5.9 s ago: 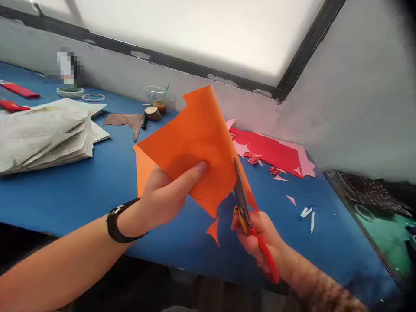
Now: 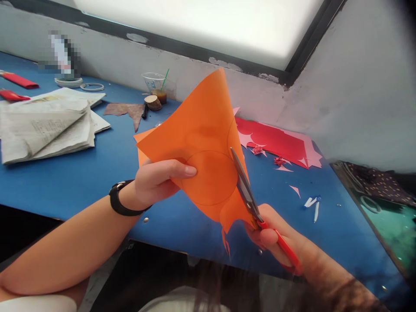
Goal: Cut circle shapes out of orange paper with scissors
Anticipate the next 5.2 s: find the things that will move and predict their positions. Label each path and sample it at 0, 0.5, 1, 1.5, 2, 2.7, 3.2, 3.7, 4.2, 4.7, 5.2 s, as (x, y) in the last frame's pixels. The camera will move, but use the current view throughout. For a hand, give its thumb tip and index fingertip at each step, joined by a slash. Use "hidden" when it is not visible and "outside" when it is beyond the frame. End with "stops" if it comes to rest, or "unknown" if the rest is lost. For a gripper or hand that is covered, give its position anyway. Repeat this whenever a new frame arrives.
orange paper sheet with drawn circles: hidden hidden (214, 139) (211, 139) (208, 139) (211, 132) (213, 132) (216, 135) (220, 137) (212, 138) (234, 126)
red-handled scissors: (257, 217) (257, 216) (256, 211) (255, 207) (253, 208) (255, 207) (258, 209) (257, 209) stops
right hand: (261, 250)/(262, 237) (254, 237)/(261, 236) (251, 232)/(254, 226) (249, 221)/(251, 222) (247, 220)/(251, 222) (249, 223)/(253, 220) (254, 223)/(256, 222) (256, 223)/(254, 230) (252, 225)/(257, 226) (248, 217)/(252, 219) (243, 221)/(252, 218)

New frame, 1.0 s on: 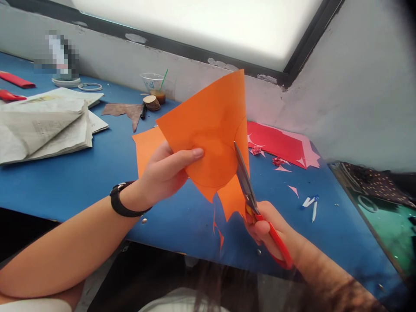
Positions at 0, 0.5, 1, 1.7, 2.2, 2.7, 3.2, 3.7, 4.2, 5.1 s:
orange paper sheet with drawn circles: (213, 139) (210, 139) (207, 139) (210, 132) (212, 132) (215, 135) (219, 137) (211, 138) (233, 126) (230, 131)
left hand: (203, 142)/(203, 135) (213, 159)/(215, 155) (216, 159)/(222, 156) (219, 164)/(222, 159) (220, 161)/(224, 163) unknown
right hand: (250, 232)/(253, 226) (248, 220)/(249, 222) (246, 220)/(250, 221) (248, 223)/(252, 220) (252, 223)/(255, 222) (255, 222)/(253, 229) (250, 225)/(255, 226) (247, 217)/(251, 219) (242, 221)/(251, 218) (250, 216)/(253, 220)

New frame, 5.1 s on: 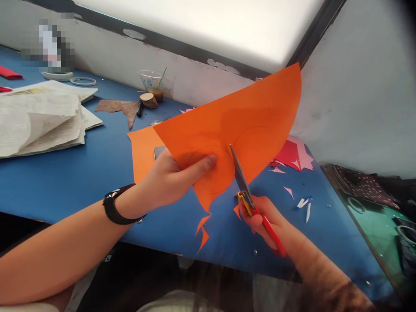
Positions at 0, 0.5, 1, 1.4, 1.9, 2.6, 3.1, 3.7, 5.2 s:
orange paper sheet with drawn circles: (231, 132) (235, 133) (235, 140) (233, 141) (234, 141) (234, 142) (236, 146) (237, 146) (236, 143)
left hand: (223, 159)/(221, 158) (224, 164)/(222, 161) (221, 159)/(221, 157) (219, 157)/(221, 160) (220, 163)/(217, 158) (215, 166)/(216, 156) (222, 157)/(223, 149) (224, 153)/(221, 150) (223, 155)/(218, 158)

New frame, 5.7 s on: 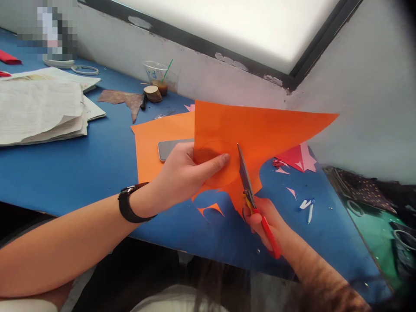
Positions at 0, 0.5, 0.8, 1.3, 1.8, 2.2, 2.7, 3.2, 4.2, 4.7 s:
right hand: (250, 213)/(252, 221) (250, 215)/(254, 220) (250, 214)/(252, 219) (249, 216)/(253, 221) (250, 220)/(254, 223) (249, 220)/(255, 224) (250, 224)/(256, 223) (247, 220)/(255, 223) stops

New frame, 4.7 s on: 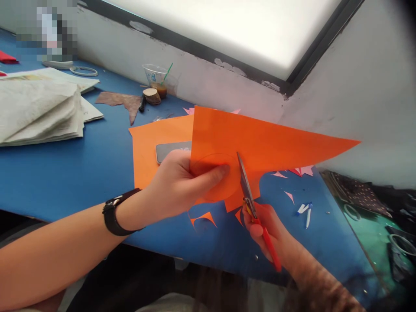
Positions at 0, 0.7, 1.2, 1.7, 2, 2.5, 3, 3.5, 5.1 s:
orange paper sheet with drawn circles: (244, 151) (240, 149) (247, 155) (248, 160) (240, 158) (228, 147) (220, 145) (223, 148) (224, 149)
left hand: (235, 171)/(206, 192) (237, 171)/(213, 190) (238, 177)/(208, 187) (238, 176)/(221, 182) (237, 177)/(222, 181) (234, 174)/(217, 184) (231, 169)/(218, 182) (238, 181)/(224, 181) (234, 180)/(223, 184)

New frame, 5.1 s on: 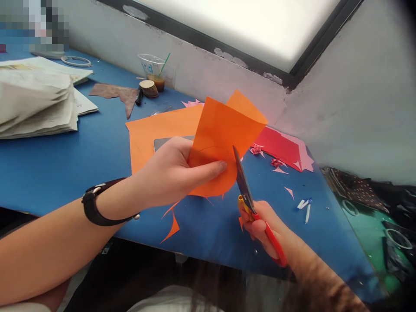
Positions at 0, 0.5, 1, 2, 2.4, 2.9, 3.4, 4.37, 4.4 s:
orange paper sheet with drawn circles: (224, 143) (225, 141) (225, 139) (223, 145) (223, 145) (221, 146) (221, 148) (219, 151) (219, 151)

